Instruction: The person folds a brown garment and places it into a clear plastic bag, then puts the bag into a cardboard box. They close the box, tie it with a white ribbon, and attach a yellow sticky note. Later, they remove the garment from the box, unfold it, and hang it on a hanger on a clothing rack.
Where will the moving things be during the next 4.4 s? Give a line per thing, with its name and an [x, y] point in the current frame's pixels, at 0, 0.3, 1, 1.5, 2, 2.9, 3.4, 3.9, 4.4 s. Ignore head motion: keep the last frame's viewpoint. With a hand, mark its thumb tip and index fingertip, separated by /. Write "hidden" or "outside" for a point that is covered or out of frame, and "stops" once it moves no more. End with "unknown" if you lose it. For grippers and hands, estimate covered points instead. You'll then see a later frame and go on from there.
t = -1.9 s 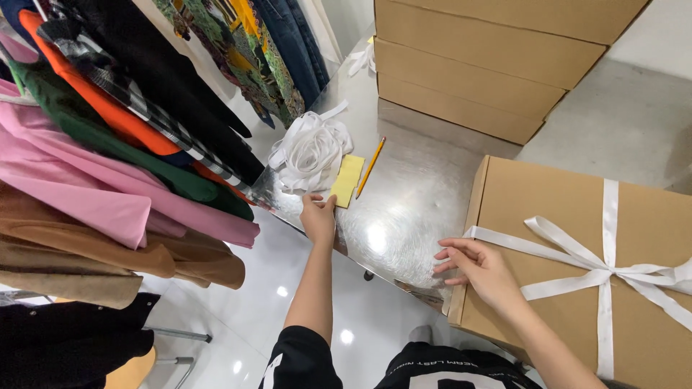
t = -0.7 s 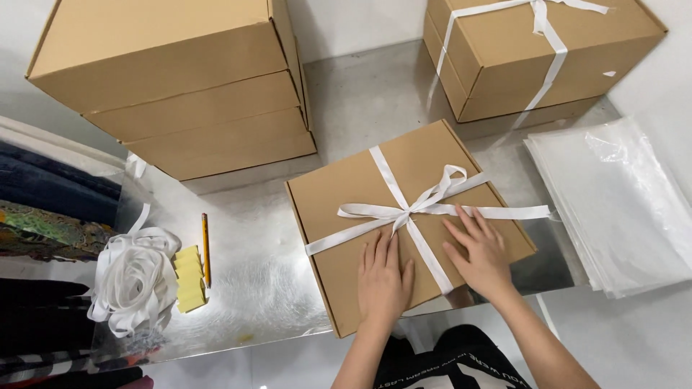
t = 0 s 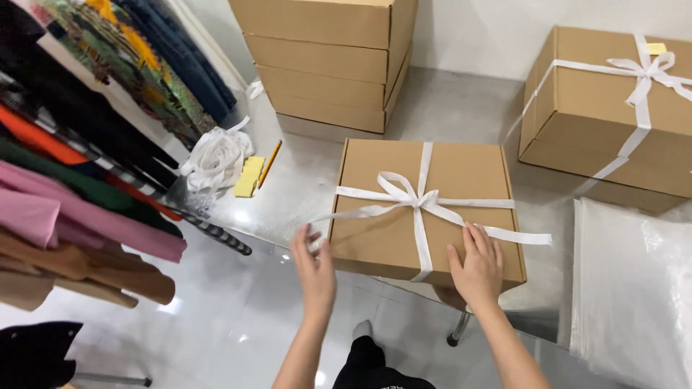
long white ribbon: [417, 202] [416, 211] [423, 210] [445, 231] [547, 313] [479, 206] [478, 185] [339, 142] [418, 195]
left hand: [323, 242]/[307, 225] [279, 270]/[242, 262] [432, 244]/[412, 230] [498, 337]/[500, 345] [429, 329]/[428, 329] [463, 178]/[461, 191] [462, 139]/[459, 150] [235, 98]/[248, 87] [345, 218]/[328, 226]
right hand: [450, 247]/[463, 230] [480, 261]/[481, 247] [627, 340]/[620, 315] [500, 274]/[478, 261] outside [498, 279]/[517, 252] [504, 269]/[510, 254] [508, 271]/[513, 255] [507, 267]/[521, 272]

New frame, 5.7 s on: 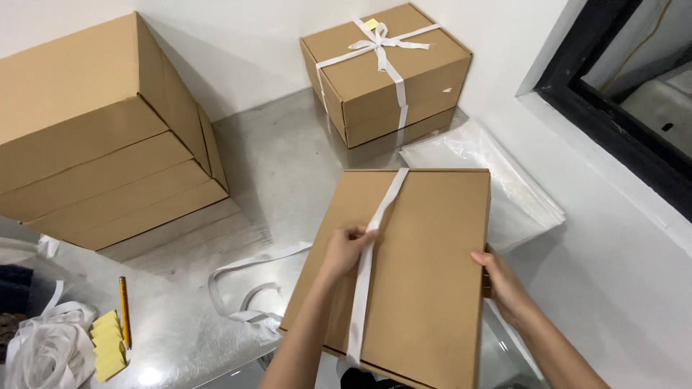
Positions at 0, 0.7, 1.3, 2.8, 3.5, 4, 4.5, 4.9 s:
flat brown cardboard box: [400, 270] [384, 242] [300, 207] [297, 269] stops
long white ribbon: [371, 232] [207, 323] [223, 330] outside [405, 386] outside outside outside
left hand: [376, 232]/[373, 242] [92, 340]/[98, 338] [159, 296]/[166, 296] outside outside outside outside outside
right hand: [473, 255]/[461, 247] [455, 206]/[441, 205] [345, 214]/[367, 230] outside outside outside outside outside

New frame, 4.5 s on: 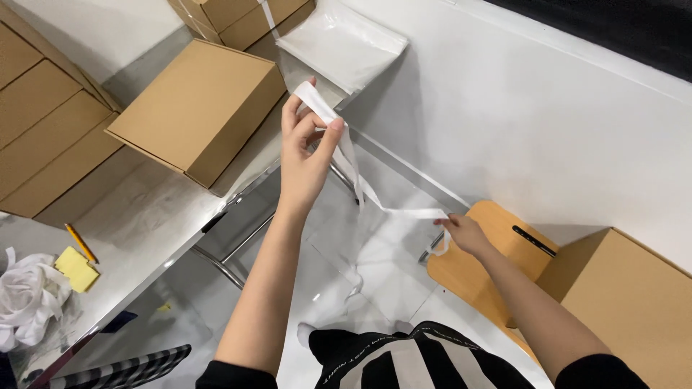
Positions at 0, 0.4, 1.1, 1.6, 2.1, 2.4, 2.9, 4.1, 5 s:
long white ribbon: [351, 162] [317, 127] [326, 174] [317, 210] [323, 183] [326, 176] [294, 136] [316, 172] [319, 140]
left hand: [342, 121]/[338, 137] [328, 121]/[334, 145] [327, 190]/[315, 205] [323, 230]/[320, 195] [300, 191]/[352, 196] [346, 181]/[355, 167] [301, 144]/[309, 113] [266, 161]/[333, 162] [344, 169]/[358, 187]
right hand: [442, 224]/[441, 228] [385, 171]/[374, 159] [319, 180]/[307, 176] [289, 201]/[286, 216] [314, 154]/[292, 147] [337, 147]/[309, 168] [324, 166]/[307, 182] [292, 156]/[280, 154] [306, 106]/[290, 105]

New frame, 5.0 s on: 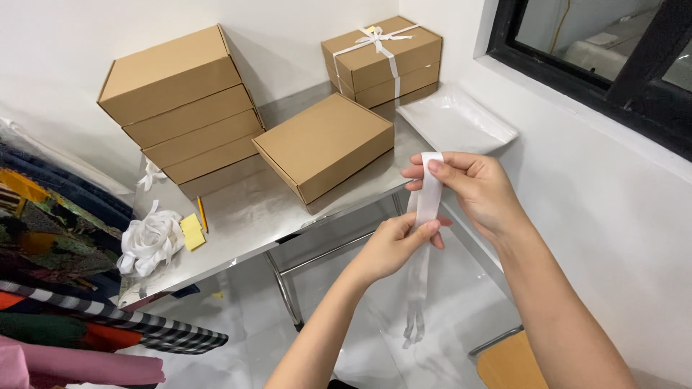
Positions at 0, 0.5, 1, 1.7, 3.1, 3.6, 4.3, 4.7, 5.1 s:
long white ribbon: [428, 192] [431, 196] [399, 208] [398, 220] [608, 239] [536, 247] [597, 316] outside outside
left hand: [440, 222]/[447, 241] [447, 225]/[458, 235] [411, 184]/[423, 178] [407, 184]/[432, 183] [631, 187]/[666, 193] [574, 218]/[609, 216] [583, 288]/[596, 372] outside outside
right hand: [430, 165]/[415, 161] [430, 163]/[413, 159] [439, 197]/[395, 217] [437, 203]/[422, 231] [601, 262]/[567, 282] [509, 255]/[488, 267] [624, 276]/[585, 277] outside outside

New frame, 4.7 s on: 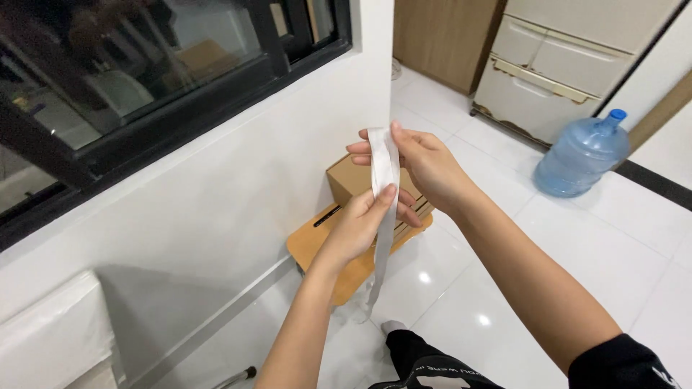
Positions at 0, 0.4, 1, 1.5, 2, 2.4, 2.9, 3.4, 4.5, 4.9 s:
long white ribbon: [384, 173] [413, 148] [393, 161] [328, 219] [209, 289] [108, 368] outside outside outside outside
left hand: [390, 185]/[413, 201] [425, 123]/[437, 121] [377, 120]/[378, 115] [286, 216]/[332, 233] [258, 279]/[261, 267] [87, 348]/[96, 329] outside outside [196, 355]/[174, 364] [129, 366]/[146, 372]
right hand: [393, 121]/[361, 135] [443, 109]/[388, 144] [382, 191]/[394, 212] [307, 206]/[300, 212] [187, 262]/[177, 265] [131, 295]/[151, 370] outside outside outside [106, 388]/outside

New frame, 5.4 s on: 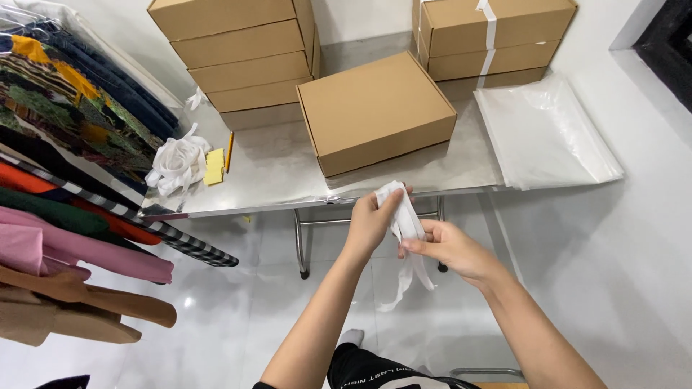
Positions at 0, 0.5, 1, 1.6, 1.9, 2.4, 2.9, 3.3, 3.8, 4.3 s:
long white ribbon: [403, 218] [390, 216] [384, 217] [275, 182] [230, 177] [187, 161] [203, 173] [195, 174] stops
left hand: [409, 190]/[409, 199] [392, 193]/[397, 182] [391, 236]/[384, 223] [277, 205]/[268, 209] [232, 204]/[226, 195] [189, 183]/[183, 164] [207, 199]/[204, 184] [210, 185]/[207, 176] [296, 174]/[303, 172] [315, 180]/[322, 180]
right hand: [402, 245]/[396, 237] [393, 245]/[381, 242] [376, 203]/[362, 209] [274, 170]/[288, 178] [233, 174]/[237, 176] [196, 155]/[196, 153] [212, 172]/[214, 167] [229, 156]/[229, 151] [382, 178]/[382, 178] [432, 155]/[420, 161]

